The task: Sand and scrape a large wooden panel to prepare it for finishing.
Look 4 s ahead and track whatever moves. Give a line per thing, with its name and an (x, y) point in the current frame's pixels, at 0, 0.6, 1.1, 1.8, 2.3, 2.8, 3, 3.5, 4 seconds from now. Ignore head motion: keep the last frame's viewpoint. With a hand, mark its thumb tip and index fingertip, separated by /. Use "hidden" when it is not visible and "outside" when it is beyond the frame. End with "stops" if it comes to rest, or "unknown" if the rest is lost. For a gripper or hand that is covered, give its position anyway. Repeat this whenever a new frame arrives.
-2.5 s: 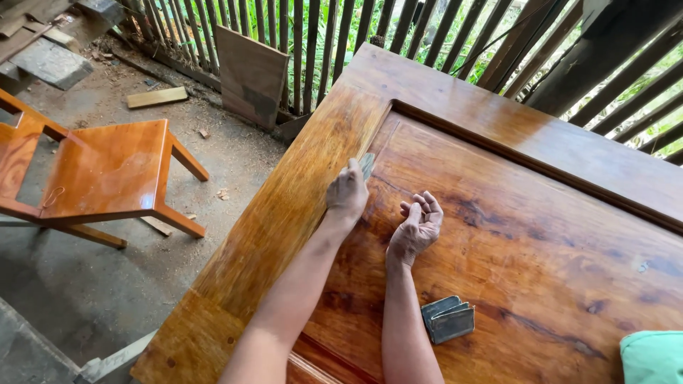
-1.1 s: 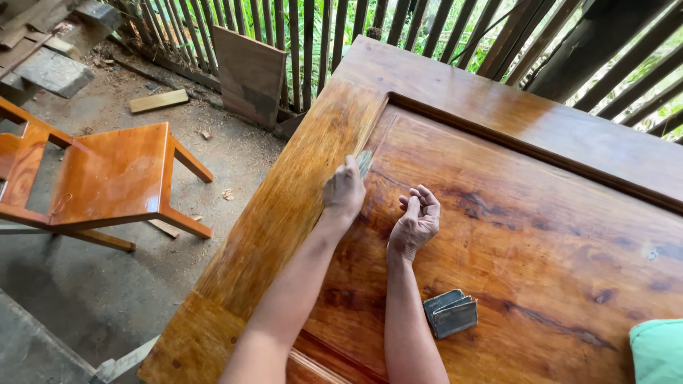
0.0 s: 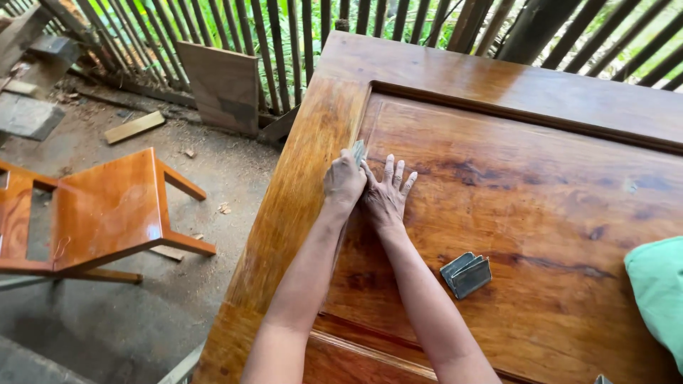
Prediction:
folded gray sandpaper: (359, 153) (351, 154) (351, 151) (351, 149) (351, 149) (351, 146) (350, 145) (350, 142) (352, 139)
left hand: (360, 164)/(350, 165) (357, 163)/(345, 159) (358, 157)/(346, 156) (358, 153)/(350, 157) (356, 155)/(350, 156) (358, 149)/(351, 154) (360, 147)/(350, 152) (359, 148)/(351, 154) (363, 148)/(353, 146)
right hand: (367, 183)/(364, 163) (360, 185)/(366, 162) (353, 187)/(365, 159) (355, 185)/(366, 159) (357, 189)/(369, 156) (358, 183)/(370, 156) (357, 178)/(370, 154) (366, 179)/(371, 152) (366, 177)/(373, 151)

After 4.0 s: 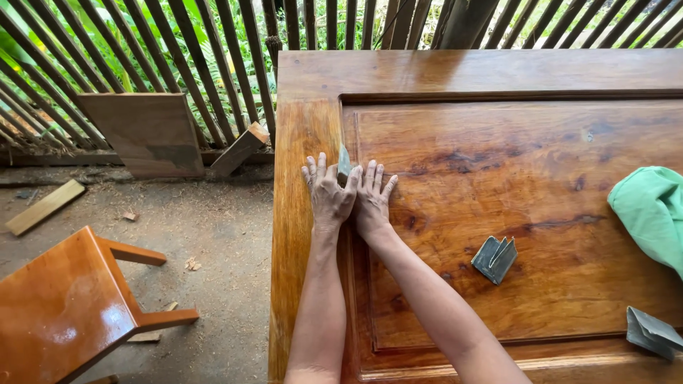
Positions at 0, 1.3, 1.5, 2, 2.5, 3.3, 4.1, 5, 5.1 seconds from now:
left hand: (360, 169)/(345, 169) (358, 167)/(346, 167) (354, 170)/(347, 170) (348, 171)/(345, 173) (346, 173)/(344, 176) (345, 172)/(344, 171) (343, 170)/(342, 167) (340, 168)/(341, 166) (335, 166)/(337, 164)

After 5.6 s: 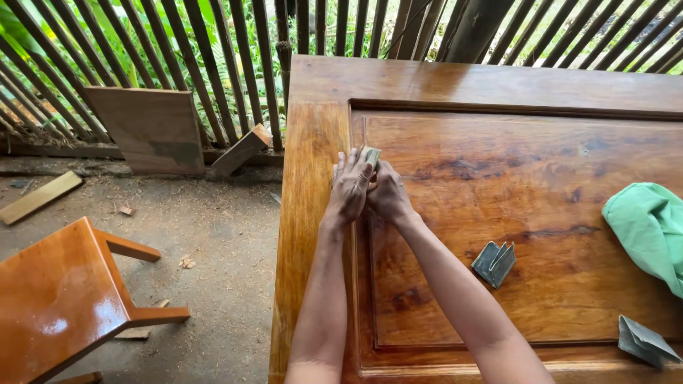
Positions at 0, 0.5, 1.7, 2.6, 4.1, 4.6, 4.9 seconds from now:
folded gray sandpaper: (369, 158) (347, 160) (361, 152) (368, 173) (366, 176) hidden hidden
left hand: (372, 165)/(369, 150) (353, 172)/(353, 163) (360, 162)/(361, 162) (366, 172)/(362, 172) (359, 169)/(356, 171) (357, 168)/(354, 173) (361, 162)/(356, 166)
right hand: (362, 185)/(366, 168) (366, 196)/(357, 165) (411, 172)/(408, 165) (390, 181)/(389, 169) (359, 197)/(363, 174) (358, 200)/(363, 172) (356, 193)/(366, 168)

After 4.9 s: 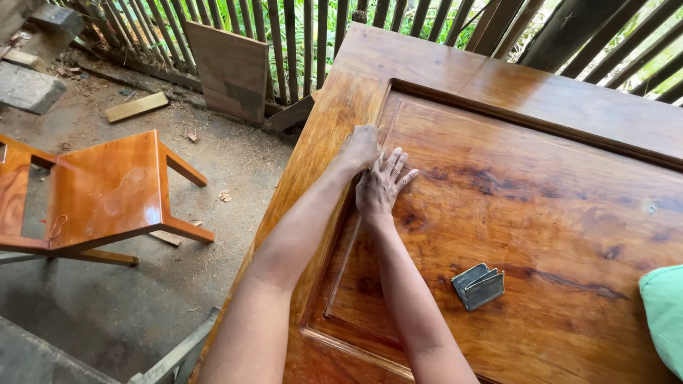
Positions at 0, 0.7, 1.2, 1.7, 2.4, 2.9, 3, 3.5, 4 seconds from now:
right hand: (364, 172)/(382, 151) (364, 173)/(379, 148) (361, 175)/(375, 151) (362, 175)/(374, 152) (360, 176)/(372, 151) (362, 174)/(371, 152) (362, 175)/(370, 153) stops

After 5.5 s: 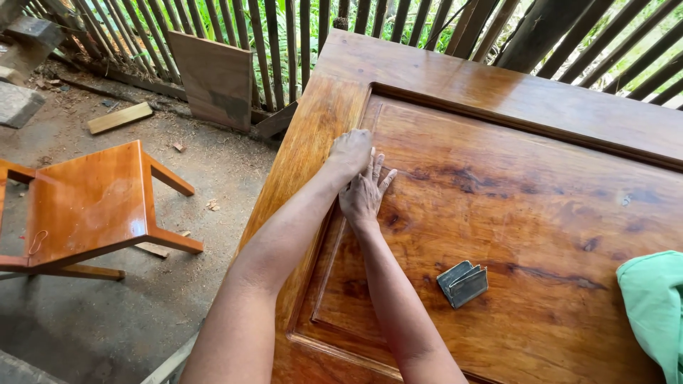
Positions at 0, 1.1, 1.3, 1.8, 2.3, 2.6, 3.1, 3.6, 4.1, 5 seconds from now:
folded gray sandpaper: hidden hidden hidden hidden (333, 179) (336, 201) (336, 218) (331, 203) (325, 188) (335, 189)
left hand: (362, 141)/(364, 149) (363, 137)/(364, 146) (364, 139)/(367, 147) (360, 143)/(361, 148) (337, 154)/(338, 157) (334, 181)/(333, 184) (341, 191)/(342, 193) (339, 197)/(333, 197) (332, 198)/(330, 199) (337, 202)/(338, 195)
right hand: (348, 185)/(357, 158) (350, 180)/(357, 162) (349, 181)/(354, 162) (346, 174)/(352, 156) (335, 207)/(365, 178) (327, 227)/(343, 200) (331, 233)/(345, 198) (331, 231)/(347, 201) (330, 222)/(346, 197) (339, 217)/(347, 192)

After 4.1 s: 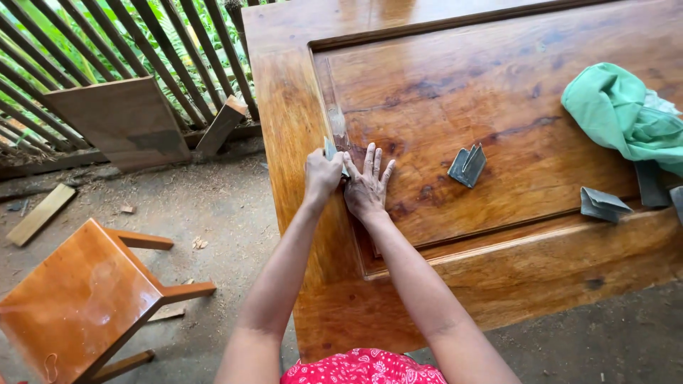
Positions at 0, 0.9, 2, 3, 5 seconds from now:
left hand: (343, 155)/(338, 158) (349, 156)/(343, 152) (344, 151)/(345, 145) (392, 148)/(404, 153) (330, 159)/(329, 154)
right hand: (344, 180)/(347, 153) (349, 173)/(344, 149) (345, 161)/(342, 142) (407, 157)/(419, 140) (341, 165)/(333, 148)

